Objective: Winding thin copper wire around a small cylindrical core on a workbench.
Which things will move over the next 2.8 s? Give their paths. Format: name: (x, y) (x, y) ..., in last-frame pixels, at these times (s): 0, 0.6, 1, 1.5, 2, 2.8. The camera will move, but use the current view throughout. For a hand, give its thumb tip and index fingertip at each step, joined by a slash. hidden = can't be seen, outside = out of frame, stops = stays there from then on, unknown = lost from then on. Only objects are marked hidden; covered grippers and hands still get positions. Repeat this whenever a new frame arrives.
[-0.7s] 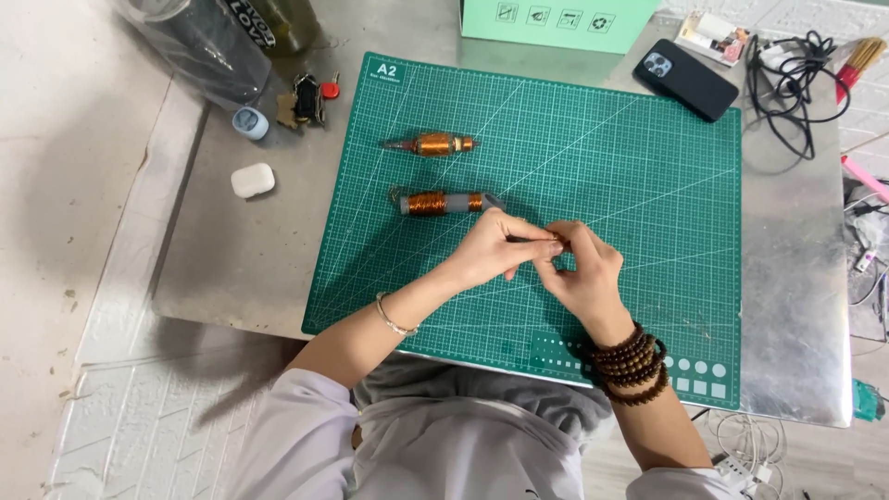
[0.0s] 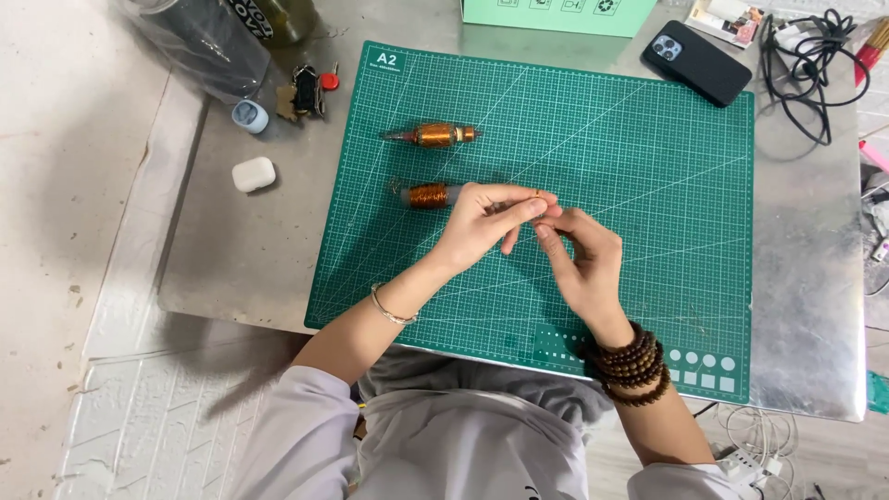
small cylindrical core with cream-colored end: hidden (503, 213) (510, 201) (503, 190) (513, 200) (518, 219)
thin copper wire strand: (542, 203) (548, 213) (550, 223) (551, 215) (547, 231) hidden
left hand: (543, 206)/(556, 195) (543, 215)/(559, 213) (541, 228)/(543, 238) (539, 219)/(540, 237) (543, 230)/(545, 254) (548, 261)/(546, 271)
right hand: (540, 224)/(531, 222) (537, 226)/(534, 232) (554, 218)/(549, 221) (561, 217)/(556, 219) (539, 239)/(534, 232) (526, 248)/(519, 255)

